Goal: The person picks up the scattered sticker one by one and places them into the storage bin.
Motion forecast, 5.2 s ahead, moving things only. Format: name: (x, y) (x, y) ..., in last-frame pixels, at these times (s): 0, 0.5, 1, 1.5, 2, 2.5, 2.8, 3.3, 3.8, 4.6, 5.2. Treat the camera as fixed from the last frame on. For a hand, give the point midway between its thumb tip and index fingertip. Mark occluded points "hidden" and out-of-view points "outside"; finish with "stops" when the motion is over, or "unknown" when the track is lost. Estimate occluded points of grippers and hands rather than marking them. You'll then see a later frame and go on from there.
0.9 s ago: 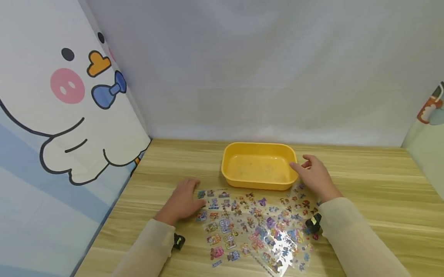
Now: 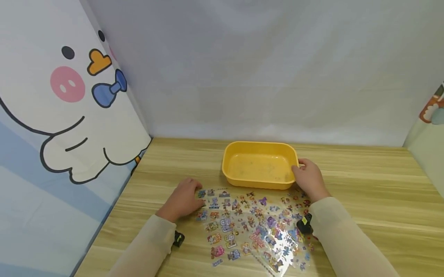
small clear sticker sheet with blue characters and captions: (216, 204) (216, 204) (215, 205) (215, 204) (215, 202) (210, 197) (205, 190) (209, 180) (221, 178) (243, 161) (254, 155)
left hand: (203, 191) (201, 191) (202, 192) (198, 190) (197, 187) (194, 179) (189, 172) (191, 165) (202, 164) (223, 149) (233, 144)

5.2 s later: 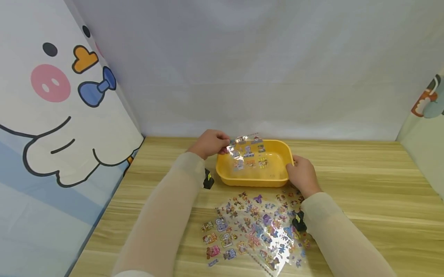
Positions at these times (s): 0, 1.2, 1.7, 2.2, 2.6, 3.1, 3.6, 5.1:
small clear sticker sheet with blue characters and captions: (248, 153) (255, 163) (254, 168) stops
left hand: (227, 142) (239, 148) (232, 145) (236, 149) (239, 155) (234, 173) (222, 185) (220, 208)

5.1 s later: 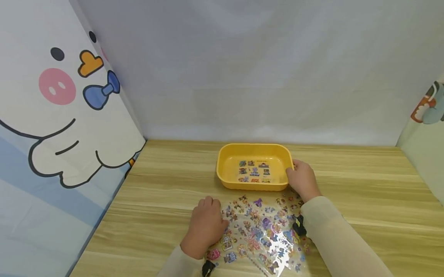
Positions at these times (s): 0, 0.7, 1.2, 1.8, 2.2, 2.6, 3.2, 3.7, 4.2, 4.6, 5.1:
clear sticker sheet with tiny brown figures: (246, 215) (246, 214) (247, 211) (246, 207) (247, 204) (250, 203) (252, 187) (250, 159) (253, 151) (254, 156) (255, 161)
left hand: (220, 211) (218, 209) (221, 208) (222, 201) (223, 200) (226, 200) (231, 188) (233, 165) (236, 156) (238, 160) (237, 166)

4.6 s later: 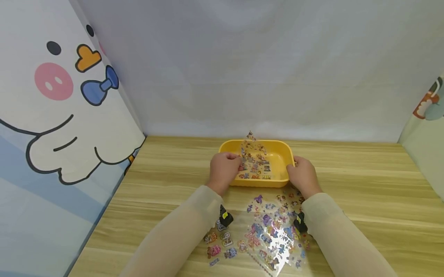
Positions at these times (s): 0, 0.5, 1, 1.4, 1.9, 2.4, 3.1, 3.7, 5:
clear sticker sheet with tiny brown figures: (254, 154) (256, 160) (260, 166) (263, 167) stops
clear sticker sheet with square pink, purple and yellow designs: (226, 237) (226, 237) (226, 237) (226, 237) (226, 237) (226, 237) (226, 237) (225, 235) (222, 223)
left hand: (238, 159) (237, 164) (236, 161) (237, 163) (234, 182) (234, 203) (234, 215) (232, 215) (223, 205)

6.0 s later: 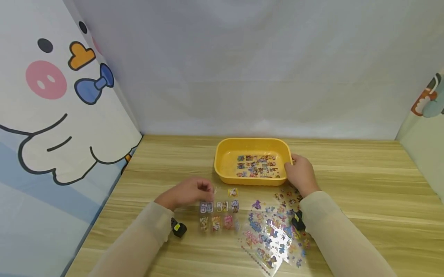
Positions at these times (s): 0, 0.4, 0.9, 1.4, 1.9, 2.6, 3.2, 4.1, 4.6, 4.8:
clear sticker sheet with square pink, purple and yellow designs: (220, 209) (227, 204) (234, 199) (241, 183) (245, 155) (253, 151) (251, 158) (261, 166) stops
left hand: (210, 194) (215, 190) (219, 188) (222, 176) (227, 158) (238, 152) (236, 161) (238, 169) (250, 181) (255, 183)

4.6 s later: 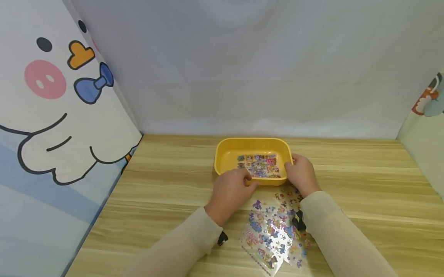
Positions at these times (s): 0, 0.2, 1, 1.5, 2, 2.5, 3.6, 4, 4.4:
left hand: (250, 180) (256, 183) (256, 191) (257, 202) (255, 204) (253, 203) (251, 197) (248, 191) (246, 189)

